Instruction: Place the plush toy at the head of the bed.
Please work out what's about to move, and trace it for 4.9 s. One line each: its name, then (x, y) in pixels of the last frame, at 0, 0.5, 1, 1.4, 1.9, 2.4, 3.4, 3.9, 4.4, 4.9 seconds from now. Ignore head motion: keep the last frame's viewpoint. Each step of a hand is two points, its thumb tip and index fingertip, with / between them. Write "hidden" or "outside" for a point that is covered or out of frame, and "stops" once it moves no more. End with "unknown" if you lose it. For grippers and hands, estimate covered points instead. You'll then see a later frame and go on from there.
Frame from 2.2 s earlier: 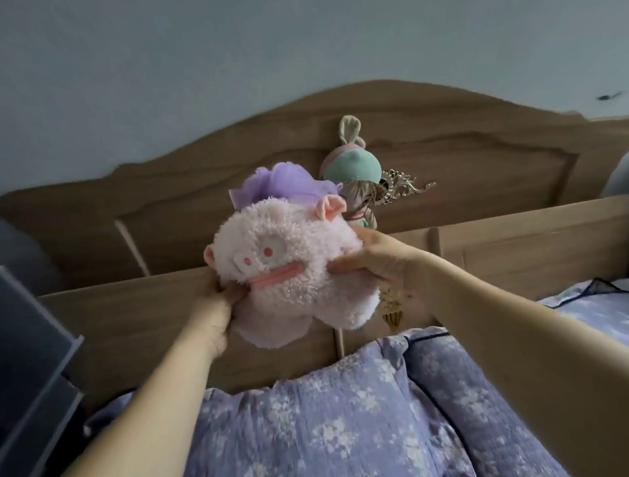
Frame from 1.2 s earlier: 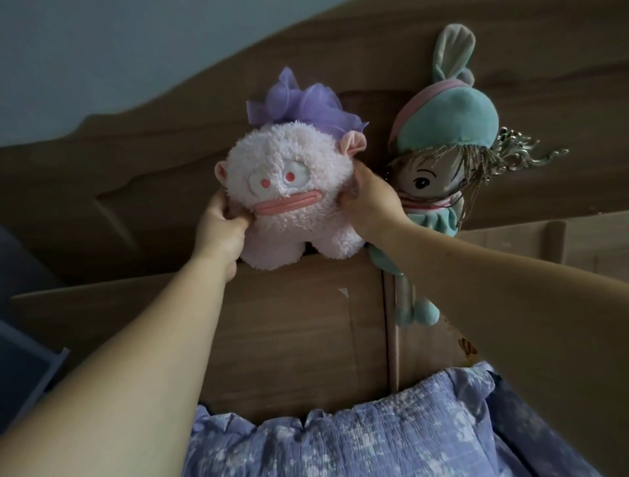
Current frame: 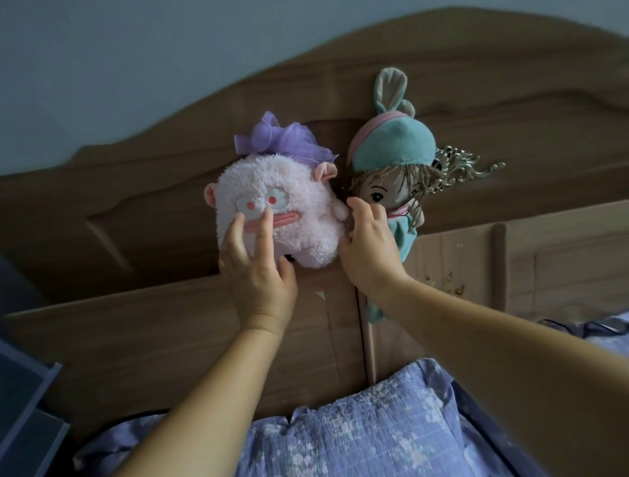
left hand: (280, 258)/(268, 211) (535, 405)/(523, 331) unknown
right hand: (352, 237)/(346, 196) (625, 416)/(624, 347) unknown

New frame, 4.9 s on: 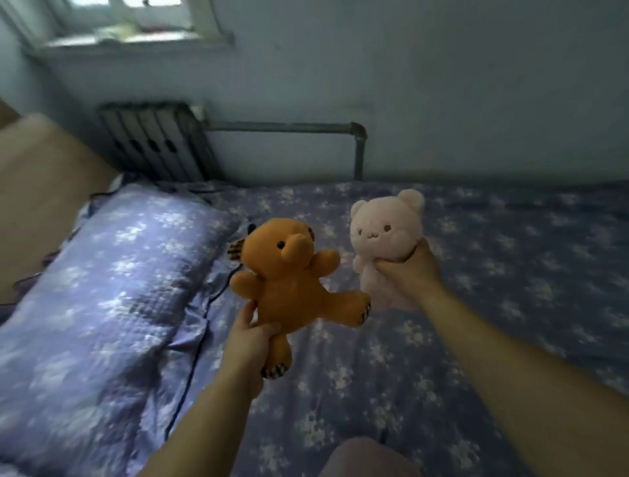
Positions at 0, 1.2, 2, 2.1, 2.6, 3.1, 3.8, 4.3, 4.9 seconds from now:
orange teddy bear: (287, 287) outside outside outside outside outside outside stops
small pink teddy bear: (388, 248) outside outside outside outside outside outside outside outside
left hand: (281, 323)/(260, 294) outside outside outside outside outside outside outside outside
right hand: (375, 259)/(388, 239) outside outside outside outside outside outside outside outside

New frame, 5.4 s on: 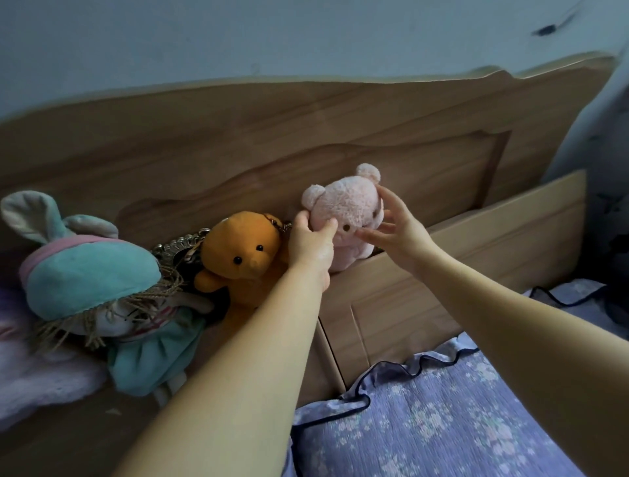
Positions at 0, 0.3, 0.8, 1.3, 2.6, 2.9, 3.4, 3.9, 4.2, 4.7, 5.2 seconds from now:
small pink teddy bear: (344, 216) (346, 223) (347, 228) (342, 238) (342, 238) (342, 238) (342, 238) (342, 238) (342, 238) hidden hidden
left hand: (334, 216)/(316, 205) (336, 227)/(303, 204) (335, 245)/(319, 199) (334, 357)/(348, 308) outside unknown
right hand: (353, 233)/(372, 187) (356, 239)/(372, 204) (358, 243)/(377, 209) (370, 341)/(372, 311) unknown

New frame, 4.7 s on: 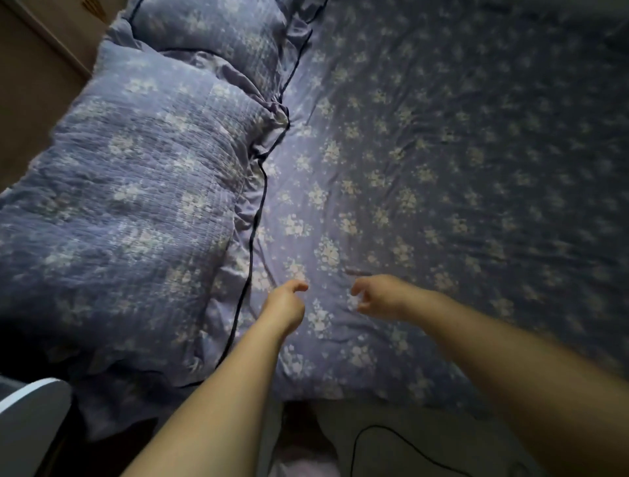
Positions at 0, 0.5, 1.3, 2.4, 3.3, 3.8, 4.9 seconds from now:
purple floral bed sheet: (442, 177) (442, 177) (442, 177) (402, 290) (385, 329) (393, 351) (409, 350)
left hand: (287, 299)/(304, 286) (361, 423)/(368, 399) (380, 400)/(382, 383) (349, 401)/(343, 392) (319, 472)/(326, 454) outside (364, 463)/(355, 443)
right hand: (355, 303)/(351, 289) (439, 435)/(429, 417) (409, 428)/(405, 398) (393, 417)/(385, 409) (381, 476)/(372, 462) outside/(352, 465) outside/(372, 455)

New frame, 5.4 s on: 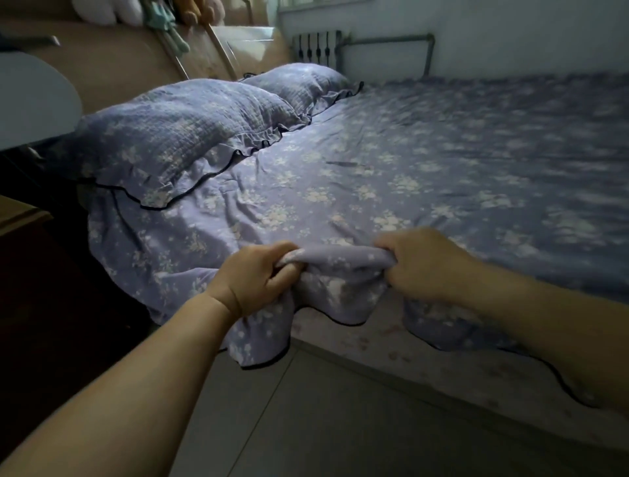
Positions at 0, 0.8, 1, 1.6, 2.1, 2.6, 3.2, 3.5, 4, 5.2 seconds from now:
purple floral bed sheet: (413, 182) (412, 200) (431, 196) (515, 199) (572, 204) (594, 232) (583, 256) (583, 256) outside outside
left hand: (296, 261)/(303, 259) (344, 330)/(349, 302) (386, 339)/(403, 274) (496, 360)/(522, 271) (511, 317)/(505, 311) (493, 347)/(490, 337) (484, 388)/(500, 352) (599, 371)/outside outside outside
right hand: (380, 260)/(386, 265) (384, 322)/(378, 324) (392, 326)/(380, 316) (550, 314)/(553, 309) (610, 333)/(603, 307) outside outside outside outside outside

